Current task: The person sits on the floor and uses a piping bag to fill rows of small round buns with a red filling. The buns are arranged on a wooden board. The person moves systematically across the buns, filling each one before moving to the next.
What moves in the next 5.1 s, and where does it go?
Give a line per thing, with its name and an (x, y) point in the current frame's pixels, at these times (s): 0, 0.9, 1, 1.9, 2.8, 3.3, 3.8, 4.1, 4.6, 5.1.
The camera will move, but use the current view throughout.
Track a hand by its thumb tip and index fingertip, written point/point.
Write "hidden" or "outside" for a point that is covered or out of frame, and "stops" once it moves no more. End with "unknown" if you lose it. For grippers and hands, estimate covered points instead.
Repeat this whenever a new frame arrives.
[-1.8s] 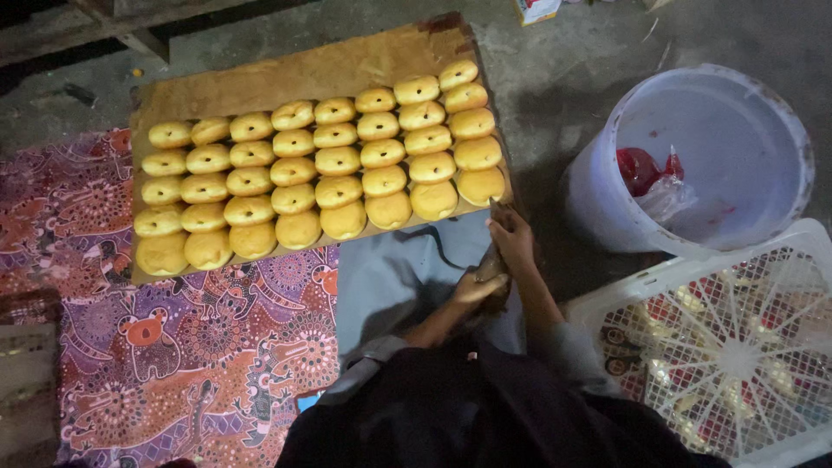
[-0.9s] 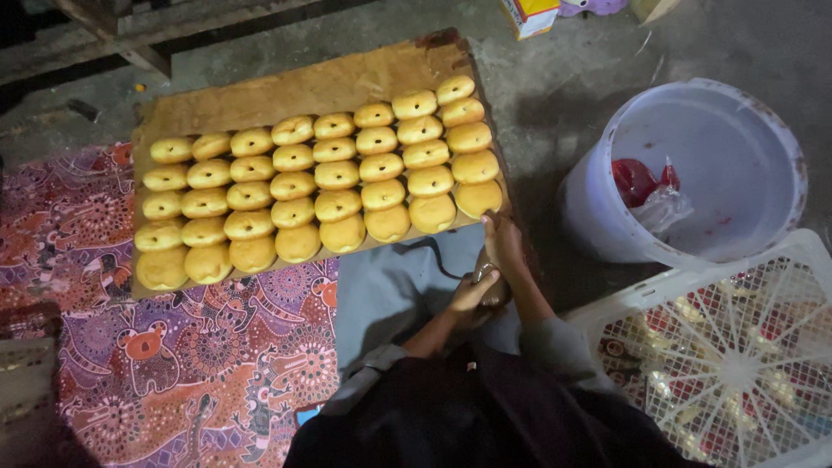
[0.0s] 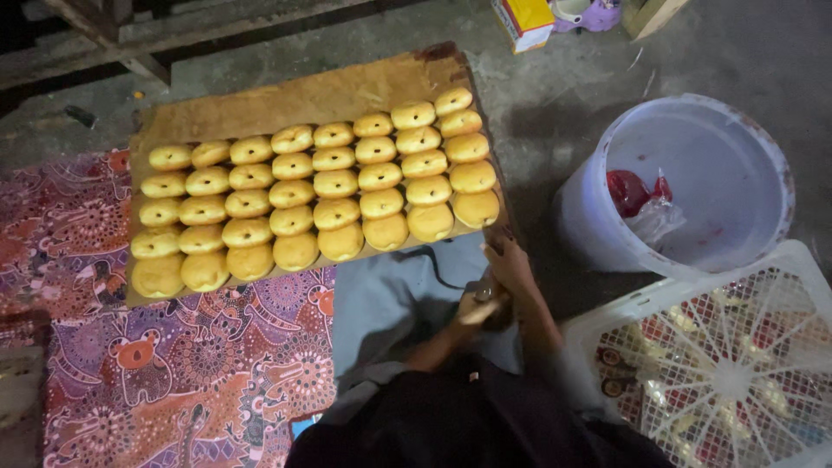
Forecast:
piping bag with dark filling: (491, 282) (512, 248) (511, 251) (516, 246) (505, 216) (519, 214) (517, 210) (516, 207) (509, 203) (517, 177)
left hand: (505, 298)/(502, 298) (518, 268)/(521, 252) (517, 264)/(521, 249) (517, 247)/(521, 237) (524, 235)/(518, 221) (536, 232)/(546, 225) (530, 219)/(529, 207) (524, 221)/(515, 204) (525, 218)/(514, 198) (532, 194)/(535, 181)
right hand: (484, 247)/(492, 243) (487, 211)/(494, 196) (485, 216)/(493, 202) (479, 206)/(498, 214) (489, 193)/(499, 179) (482, 184)/(492, 178) (474, 177)/(479, 176) (477, 168)/(483, 180) (500, 187)/(503, 176) (475, 150)/(482, 143)

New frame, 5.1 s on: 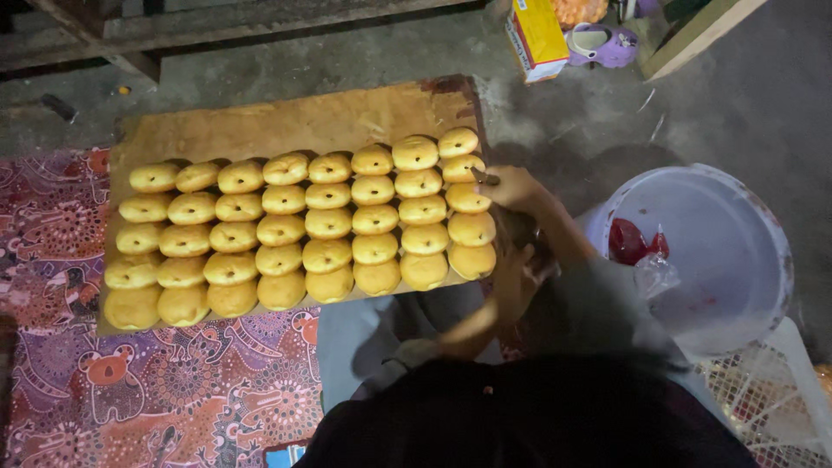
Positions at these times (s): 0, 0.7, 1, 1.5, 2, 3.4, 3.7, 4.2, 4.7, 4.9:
piping bag with dark filling: (516, 225) (508, 207) (509, 207) (515, 202) (507, 189) (500, 182) (499, 185) (500, 264) (407, 329) (395, 330)
left hand: (530, 248)/(534, 232) (517, 229)/(522, 215) (514, 229)/(520, 219) (515, 221)/(519, 222) (508, 190)/(514, 196) (525, 203)/(527, 196) (528, 207)/(526, 202) (513, 286)/(518, 261) (427, 354)/(431, 342) (412, 350)/(416, 335)
right hand: (476, 190)/(483, 182) (467, 176)/(482, 175) (468, 173)/(480, 173) (485, 165)/(492, 183) (480, 168)/(477, 158) (465, 155)/(464, 154) (464, 156)/(467, 158) (502, 229)/(488, 234) (397, 315)/(398, 311) (385, 312)/(386, 308)

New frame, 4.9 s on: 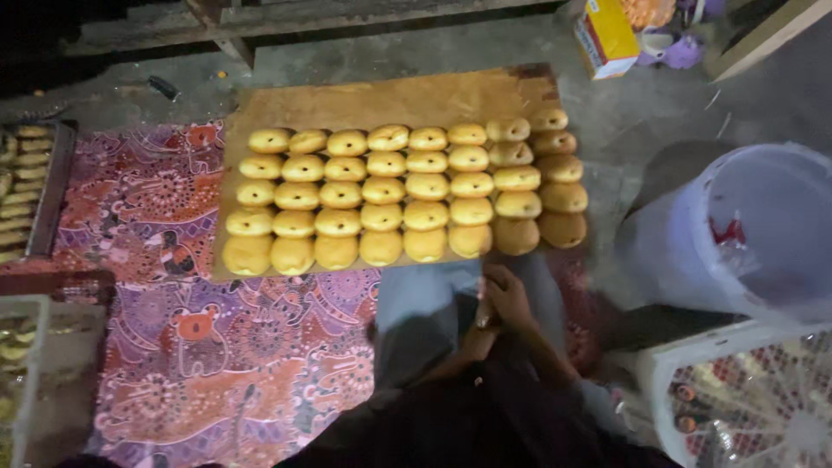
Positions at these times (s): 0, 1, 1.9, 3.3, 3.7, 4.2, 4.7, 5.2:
piping bag with dark filling: (489, 299) (475, 300) (489, 309) (521, 272) (517, 271) (513, 262) (518, 229) (517, 220)
left hand: (504, 320)/(506, 306) (496, 332)/(496, 332) (500, 323)/(505, 324) (528, 271)/(531, 269) (535, 281)/(532, 281) (534, 282)/(528, 265) (428, 282)/(446, 272) (422, 282)/(442, 274)
right hand: (483, 279)/(483, 276) (475, 280)/(482, 262) (477, 267)/(479, 259) (487, 237)/(499, 235) (486, 242)/(491, 214) (493, 229)/(501, 212) (490, 203)/(485, 193) (483, 208)/(495, 203)

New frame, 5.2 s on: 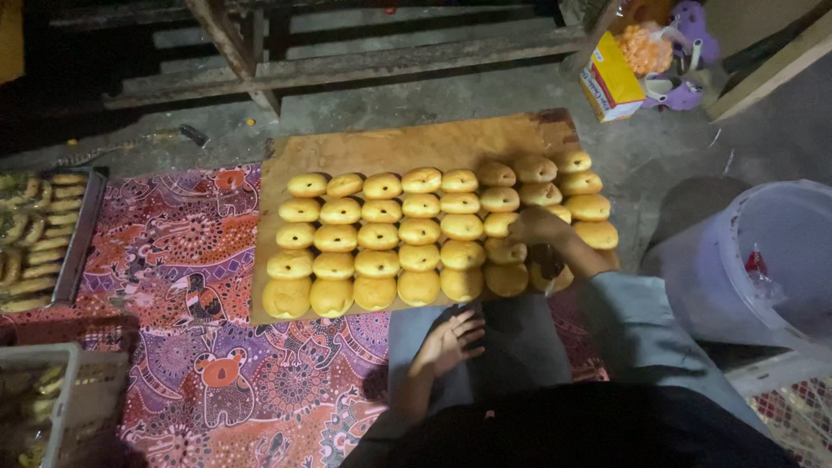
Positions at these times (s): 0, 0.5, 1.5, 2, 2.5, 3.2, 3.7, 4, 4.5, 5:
piping bag with dark filling: (543, 256) (552, 259) (551, 261) (556, 250) (552, 240) (541, 234) (548, 239) (529, 259) (509, 262) (549, 224)
left hand: (453, 319)/(472, 311) (451, 318)/(471, 309) (452, 317)/(470, 308) (451, 318)/(470, 308) (451, 319)/(469, 308) (451, 318)/(469, 307) (461, 327)/(481, 319) (510, 298)/(505, 275) (516, 299)/(520, 295) (495, 328)/(510, 327)
right hand: (510, 244)/(520, 239) (512, 245)/(526, 242) (515, 246)/(515, 230) (518, 231)/(523, 215) (513, 219)/(517, 208) (502, 209)/(513, 214) (515, 210)/(517, 206) (528, 230)/(516, 241) (498, 275)/(506, 240) (532, 227)/(527, 206)

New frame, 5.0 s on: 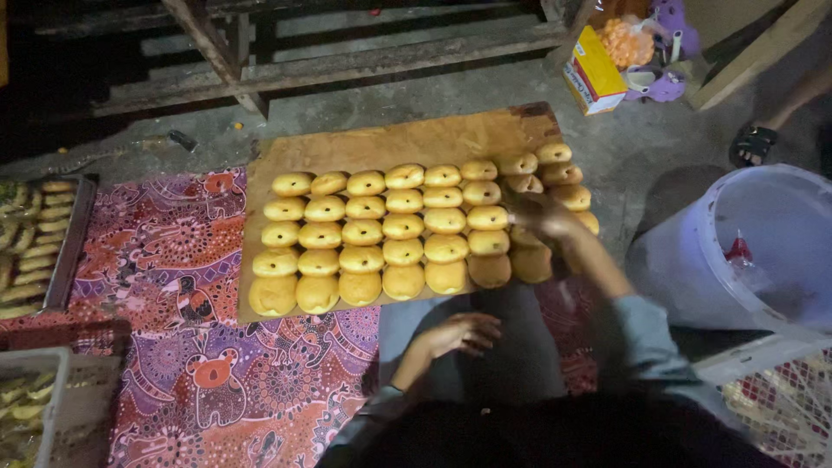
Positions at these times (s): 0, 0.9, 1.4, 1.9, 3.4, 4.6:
piping bag with dark filling: (530, 218) (537, 203) (537, 213) (548, 221) (418, 317) (430, 327)
left hand: (480, 323)/(496, 321) (468, 309)/(484, 312) (465, 311)/(483, 312) (463, 311)/(480, 312) (366, 311)/(387, 304) (371, 306)/(403, 299)
right hand: (514, 222)/(509, 201) (491, 182)/(484, 176) (501, 187)/(494, 182) (519, 197)/(510, 189) (408, 315)/(419, 301) (417, 326)/(430, 318)

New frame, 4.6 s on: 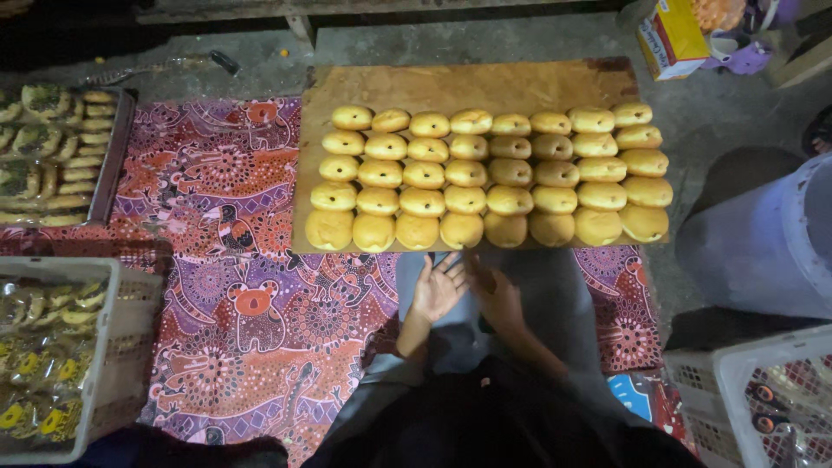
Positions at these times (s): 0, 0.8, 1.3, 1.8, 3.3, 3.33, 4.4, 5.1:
piping bag with dark filling: (484, 282) (504, 252) (501, 251) (502, 254) (496, 231) (495, 231) (529, 211) (519, 218)
left hand: (425, 256)/(458, 253) (426, 252)/(461, 250) (427, 253)/(463, 252) (423, 256)/(456, 255) (497, 279)/(496, 278) (495, 278)/(495, 279) (460, 270)/(486, 273) (460, 271)/(485, 274)
right hand: (472, 280)/(484, 274) (483, 220)/(486, 220) (477, 217)/(492, 220) (480, 225)/(486, 221) (496, 223)/(490, 216) (492, 228)/(488, 217) (493, 186)/(498, 186) (476, 195)/(490, 192)

